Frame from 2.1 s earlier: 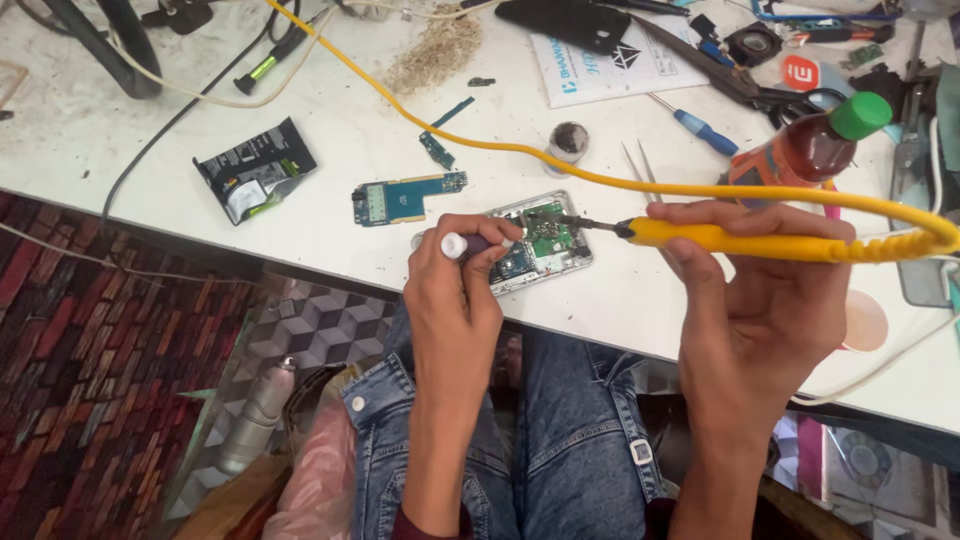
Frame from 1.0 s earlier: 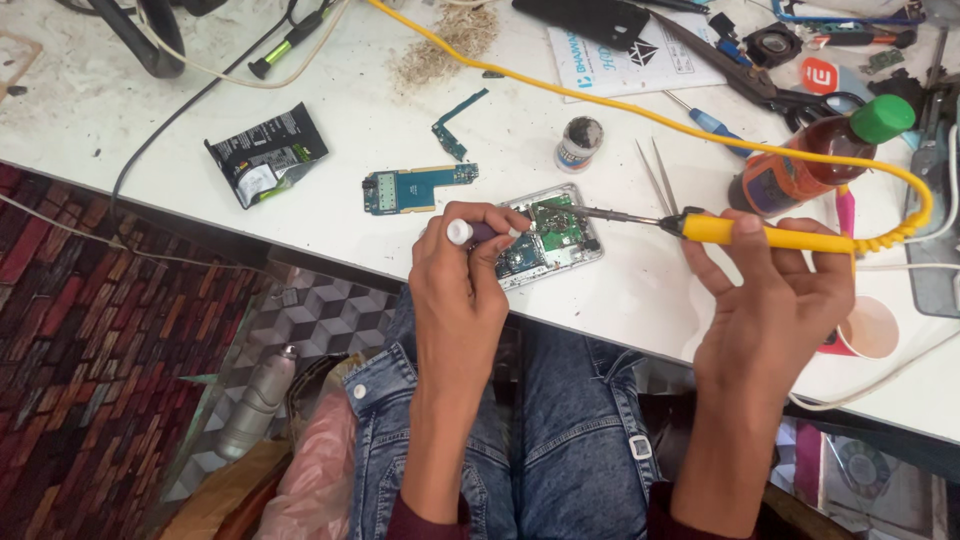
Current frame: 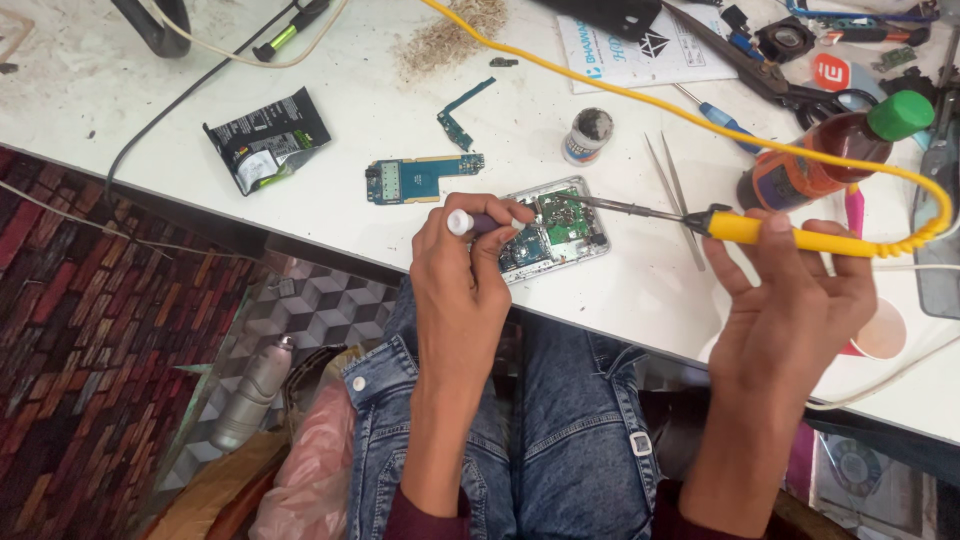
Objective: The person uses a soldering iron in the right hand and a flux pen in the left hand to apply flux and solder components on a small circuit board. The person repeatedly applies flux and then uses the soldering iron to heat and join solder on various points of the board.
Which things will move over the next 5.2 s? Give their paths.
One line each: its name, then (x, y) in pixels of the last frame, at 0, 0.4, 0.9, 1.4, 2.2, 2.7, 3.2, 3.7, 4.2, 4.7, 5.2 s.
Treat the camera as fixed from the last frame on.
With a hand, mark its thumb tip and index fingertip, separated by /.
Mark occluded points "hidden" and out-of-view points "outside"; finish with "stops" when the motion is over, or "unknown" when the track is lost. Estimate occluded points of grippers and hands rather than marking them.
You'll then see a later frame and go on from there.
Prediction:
yellow soldering iron: (742, 229) (790, 228) (764, 236) (764, 235) (766, 236) (750, 231) (731, 223) (746, 228) (763, 225) (752, 231) (758, 233)
right hand: (781, 215)/(813, 212) (811, 220)/(866, 221) (774, 237)/(831, 236) (772, 245)/(827, 241) (785, 240)/(843, 237) (755, 240)/(825, 238) (737, 237)/(797, 234) (754, 224)/(816, 231) (782, 238)/(839, 234) (753, 234)/(813, 235) (775, 253)/(827, 240)

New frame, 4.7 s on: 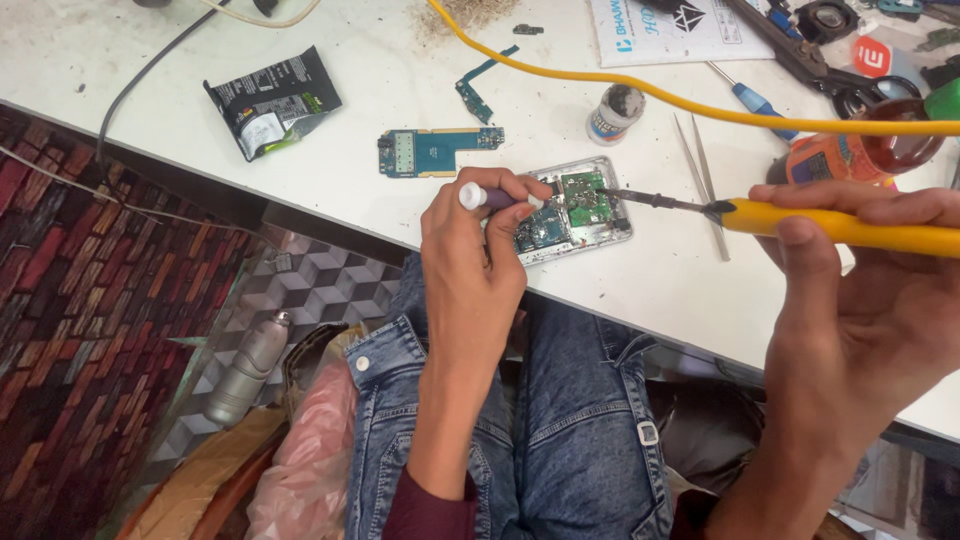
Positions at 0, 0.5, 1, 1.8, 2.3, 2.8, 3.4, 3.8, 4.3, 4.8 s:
yellow soldering iron: (786, 222) (792, 224) (782, 227) (788, 204) (780, 210) (771, 216) (781, 213) (776, 213) (794, 218) (782, 201)
open phone frame with circuit boards: (549, 214) (539, 207) (540, 208) (554, 229) (555, 231) (556, 230) (556, 230) (556, 231) (565, 248) (568, 258)
right hand: (786, 225)/(855, 228) (808, 246)/(869, 234) (801, 252)/(861, 234) (802, 216)/(864, 200) (813, 214)/(847, 201) (789, 235)/(841, 210) (807, 250)/(862, 210) (812, 208)/(820, 200) (831, 203)/(891, 204) (821, 200)/(873, 187)

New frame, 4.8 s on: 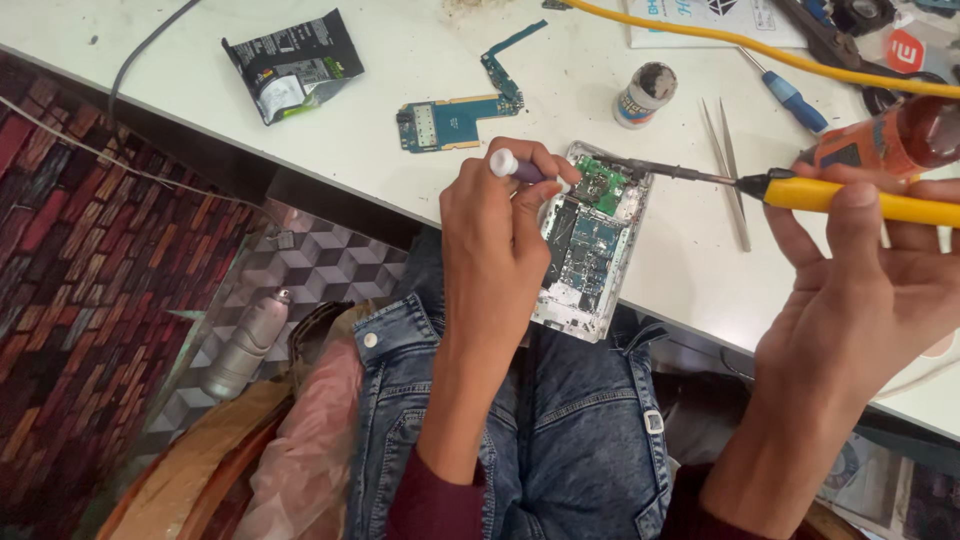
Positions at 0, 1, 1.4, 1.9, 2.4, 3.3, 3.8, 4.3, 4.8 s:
yellow soldering iron: (807, 193) (781, 214) (806, 218) (832, 225) (801, 209) (786, 191) (786, 197) (799, 189) (791, 193)
open phone frame with circuit boards: (586, 241) (588, 240) (569, 209) (562, 201) stops
left hand: (534, 171)/(546, 169) (533, 202)/(558, 181) (526, 206)/(557, 178) (530, 190)/(554, 175) (527, 193)/(556, 172) (526, 202)/(552, 179) (532, 190)/(547, 179) (530, 189)/(544, 171) (527, 184)/(540, 166)
right hand: (848, 194)/(902, 183) (750, 218)/(826, 213) (781, 231)/(849, 223) (857, 253)/(917, 227) (817, 238)/(870, 227) (815, 196)/(862, 193) (821, 193)/(868, 189) (828, 223)/(870, 193) (814, 222)/(838, 207)

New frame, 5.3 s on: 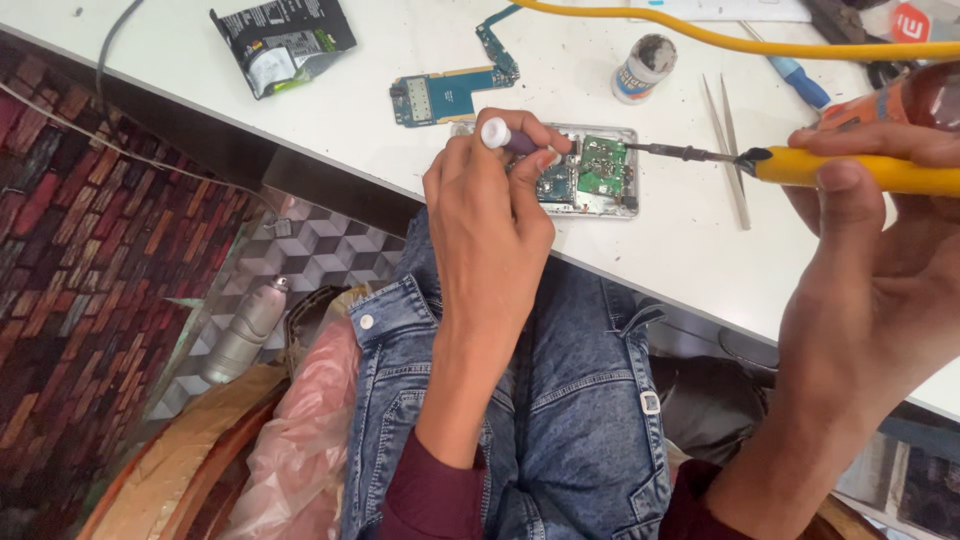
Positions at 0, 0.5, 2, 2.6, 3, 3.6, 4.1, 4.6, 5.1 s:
yellow soldering iron: (807, 168) (847, 183) (772, 172) (849, 142) (836, 87) (853, 123) (782, 158) (770, 158) (792, 172)
purple pen tool with white cap: (513, 139) (502, 144) (512, 145) (487, 141) (458, 137) (495, 136) (536, 147) (561, 163) (546, 158)
left hand: (522, 162)/(537, 138) (511, 150)/(529, 145) (513, 159)/(537, 141) (494, 155)/(513, 137) (471, 149)/(485, 128) (514, 135)/(519, 131) (543, 153)/(565, 135) (563, 143)/(578, 159) (543, 149)/(572, 153)
right hand: (836, 183)/(851, 163) (887, 195)/(954, 165) (769, 197)/(811, 167) (914, 160)/(899, 119) (874, 143)/(872, 94) (881, 185)/(862, 150) (855, 179)/(832, 141) (849, 177)/(806, 164) (826, 182)/(845, 145)

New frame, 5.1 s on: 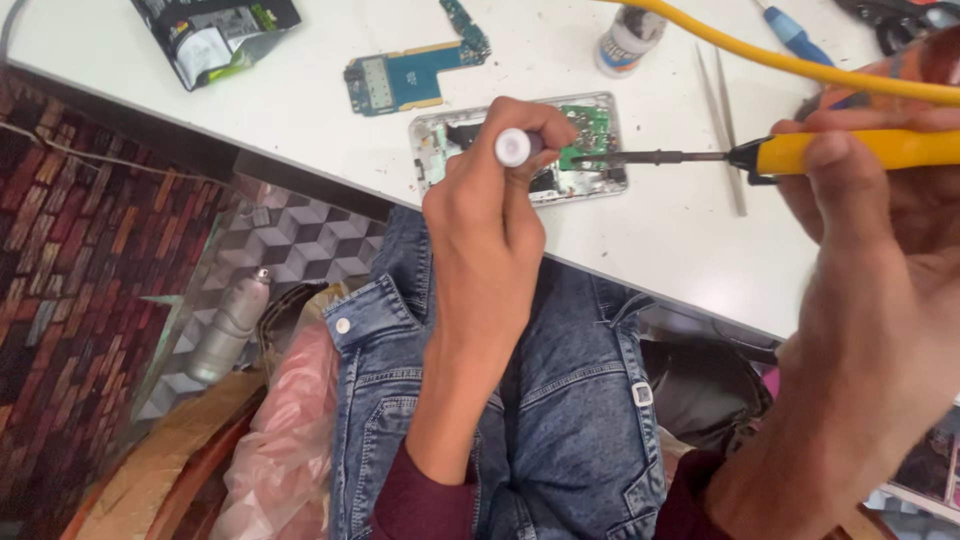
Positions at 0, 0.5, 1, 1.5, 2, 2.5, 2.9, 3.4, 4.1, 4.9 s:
yellow soldering iron: (795, 153) (811, 149) (773, 148) (781, 150) (772, 157) (773, 153) (715, 151) (740, 148) stops
purple pen tool with white cap: (523, 145) (520, 139) (518, 137) (522, 137) (521, 139) (409, 113) (368, 119) (381, 120) stops
left hand: (519, 136)/(551, 139) (522, 141)/(547, 127) (518, 141)/(546, 126) (520, 141)/(547, 133) (518, 141)/(543, 141) (440, 113)/(452, 110) (409, 119)/(409, 108) (408, 122)/(422, 122) (405, 127)/(415, 113) (410, 127)/(412, 114)
right hand: (832, 164)/(855, 122) (862, 145)/(911, 90) (830, 131)/(842, 104) (851, 155)/(839, 112) (829, 151)/(837, 130) (837, 157)/(843, 113) (761, 145)/(811, 109) (806, 127)/(810, 118) (791, 133)/(819, 114) (785, 133)/(814, 125)

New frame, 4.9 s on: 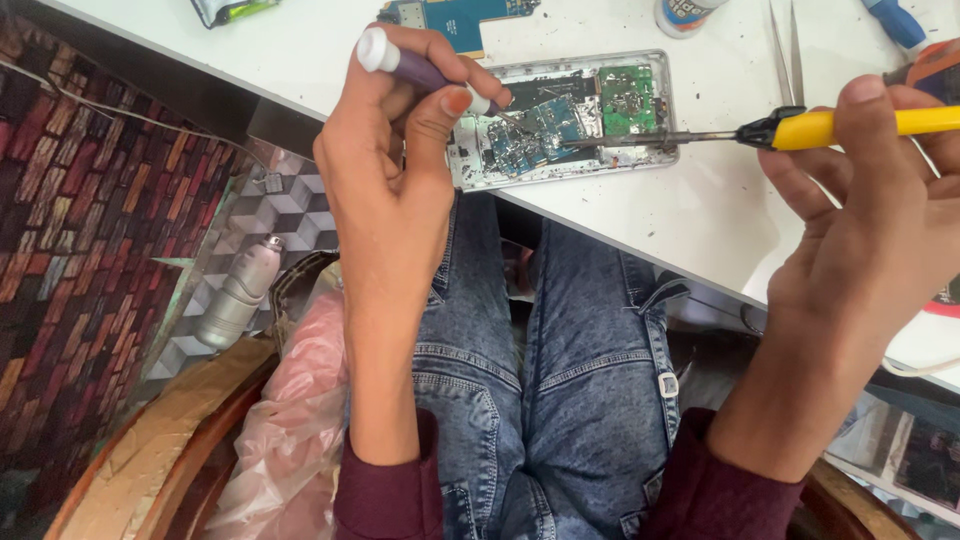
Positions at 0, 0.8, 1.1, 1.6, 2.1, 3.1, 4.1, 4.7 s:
yellow soldering iron: (795, 129) (796, 127) (796, 126) (792, 129) (840, 129) (852, 132) (855, 126) (934, 124)
purple pen tool with white cap: (417, 69) (414, 67) (415, 68) (415, 69) (545, 83) (569, 109) (567, 107) (541, 79)
left hand: (448, 83)/(453, 66) (447, 80)/(456, 65) (446, 84)/(454, 73) (444, 86)/(452, 75) (557, 94)/(572, 83) (577, 90)/(599, 91) (578, 89)/(601, 103) (566, 77)/(566, 67)
right hand: (861, 110)/(893, 103) (863, 102)/(886, 100) (869, 99)/(883, 90) (862, 97)/(878, 108) (928, 163)/(917, 124) (925, 138)/(936, 102) (944, 135)/(944, 85) (904, 127)/outside

